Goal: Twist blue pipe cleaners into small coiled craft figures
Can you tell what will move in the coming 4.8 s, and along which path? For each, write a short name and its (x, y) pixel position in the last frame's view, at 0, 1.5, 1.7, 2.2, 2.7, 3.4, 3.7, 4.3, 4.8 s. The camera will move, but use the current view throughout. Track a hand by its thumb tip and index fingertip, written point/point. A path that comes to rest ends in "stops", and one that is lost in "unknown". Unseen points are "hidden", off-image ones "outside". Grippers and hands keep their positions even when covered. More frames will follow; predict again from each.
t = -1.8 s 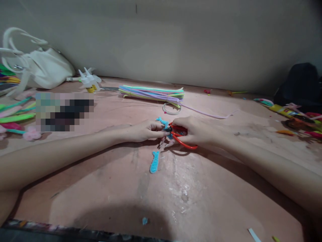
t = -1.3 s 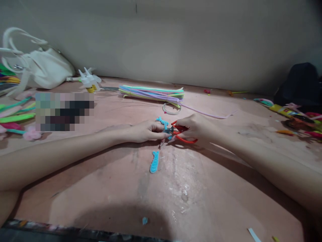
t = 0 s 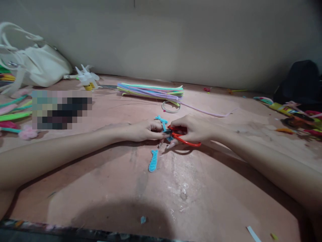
red-handled scissors: (181, 136) hidden (177, 121) (181, 116) stops
coiled blue pipe cleaner figure: hidden (171, 130) (170, 128) (167, 122) (169, 124) (168, 124) (173, 117) (167, 119) (164, 126)
coiled blue pipe cleaner figure: (153, 161) (153, 161) (153, 161) (153, 161) (153, 161) (153, 161) (153, 161) (156, 120) (155, 121)

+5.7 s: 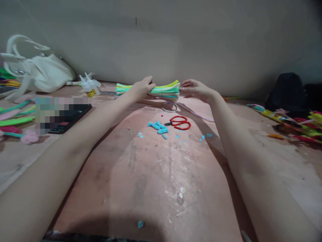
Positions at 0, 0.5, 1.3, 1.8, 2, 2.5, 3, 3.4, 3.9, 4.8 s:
bundle of pastel pipe cleaners: (148, 90) (151, 90) (151, 98) stops
long blue pipe cleaner: hidden hidden hidden hidden hidden (159, 89) (161, 45) (173, 98) (183, 115) (172, 114)
left hand: (152, 93)/(155, 89) (158, 87)/(157, 90) (149, 107)/(149, 105) (153, 99)/(152, 99) (160, 106)/(153, 103) (154, 87)/(153, 90) (152, 41)/(145, 54) (167, 94)/(158, 102) (153, 112)/(152, 115) (150, 80)/(152, 93)
right hand: (178, 92)/(178, 87) (168, 84)/(171, 88) (174, 93)/(175, 88) (161, 103)/(161, 95) (161, 104)/(163, 96) (159, 101)/(163, 99) (162, 99)/(164, 93) (165, 97)/(159, 83) (194, 89)/(184, 107) (177, 102)/(173, 104)

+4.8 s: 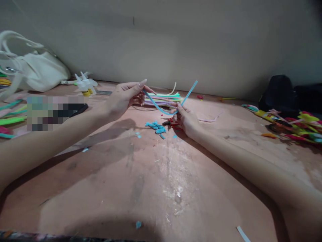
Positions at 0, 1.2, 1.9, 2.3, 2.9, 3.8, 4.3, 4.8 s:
long blue pipe cleaner: (170, 114) (159, 125) (161, 130) (151, 122) (147, 117) (152, 114) (155, 118) (154, 120)
left hand: (148, 80)/(150, 93) (167, 102)/(162, 114) (157, 103)/(148, 109) (172, 128)/(162, 125) (164, 121)/(159, 118) (164, 117)/(157, 114) (165, 117)/(158, 123) (165, 116)/(148, 124)
right hand: (175, 102)/(171, 104) (161, 113)/(152, 106) (163, 111)/(163, 125) (160, 112)/(159, 125) (162, 112)/(162, 116) (158, 115)/(163, 131) (159, 119)/(159, 136) (159, 116)/(161, 132)

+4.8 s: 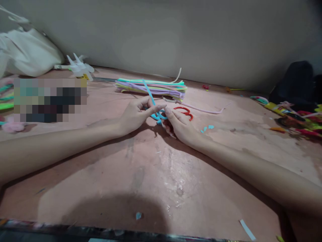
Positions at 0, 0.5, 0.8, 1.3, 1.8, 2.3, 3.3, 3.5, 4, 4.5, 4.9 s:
long blue pipe cleaner: (155, 110) (157, 109) (158, 109) (158, 108) (161, 108) (163, 103) (150, 109) (151, 112) (151, 112) (155, 117) (156, 115)
left hand: (168, 105)/(149, 114) (170, 111)/(153, 117) (171, 110)/(156, 120) (171, 107)/(155, 120) (132, 63)/(135, 73) (147, 84)/(156, 93) (158, 117)/(154, 120) (160, 116)/(150, 119) (160, 108)/(149, 122) (164, 118)/(151, 124) (164, 119)/(159, 120)
right hand: (161, 105)/(164, 123) (153, 117)/(152, 123) (153, 121)/(154, 121) (153, 116)/(154, 126) (157, 111)/(156, 117) (160, 107)/(157, 112) (158, 122)/(156, 126) (156, 123)/(156, 128) (155, 122)/(156, 128) stops

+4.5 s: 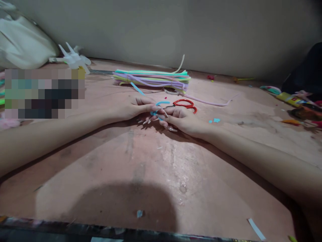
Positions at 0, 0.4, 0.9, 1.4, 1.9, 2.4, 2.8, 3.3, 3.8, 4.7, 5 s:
long blue pipe cleaner: (155, 110) (157, 109) (157, 108) (157, 105) (158, 107) (157, 104) (160, 108) (162, 110) (162, 104) (170, 109) (170, 109)
left hand: (166, 111)/(152, 118) (165, 113)/(160, 113) (165, 111)/(162, 104) (168, 98)/(151, 116) (170, 103)/(161, 115) (169, 102)/(158, 114) (167, 98)/(160, 114) (171, 102)/(158, 117) (171, 115)/(162, 111) (164, 122)/(163, 121) (167, 121)/(166, 120)
right hand: (155, 114)/(157, 123) (154, 115)/(158, 123) (154, 115)/(161, 125) (157, 111)/(160, 120) (159, 114)/(158, 120) (155, 108)/(157, 119) (157, 109)/(158, 122) (159, 116)/(161, 120) (159, 106)/(164, 114) (155, 110)/(170, 124) (158, 104)/(174, 123)

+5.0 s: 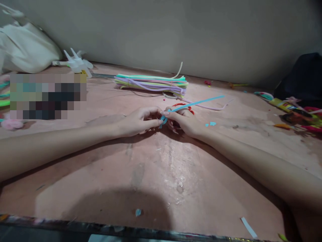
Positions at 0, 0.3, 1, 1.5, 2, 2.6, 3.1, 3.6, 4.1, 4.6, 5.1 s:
long blue pipe cleaner: (169, 113) (169, 112) (169, 113) (169, 115) (167, 120) (164, 122) (164, 123) (162, 120) (165, 109) (165, 105) (167, 106)
left hand: (165, 124)/(165, 123) (163, 118)/(160, 120) (164, 124)/(162, 124) (161, 120)/(161, 125) (160, 128)/(154, 131) (158, 128)/(158, 129) (156, 130)/(158, 132) (159, 136)/(158, 131) (164, 125)/(160, 130) (161, 119)/(163, 119) (157, 116)/(157, 116)
right hand: (157, 108)/(172, 125) (157, 111)/(170, 126) (156, 113)/(172, 127) (158, 116)/(168, 126) (161, 124)/(164, 129) (160, 126)/(164, 132) (158, 127)/(165, 133) (155, 126)/(163, 133) (157, 112)/(165, 116) (159, 109)/(166, 113) (157, 104)/(161, 109)

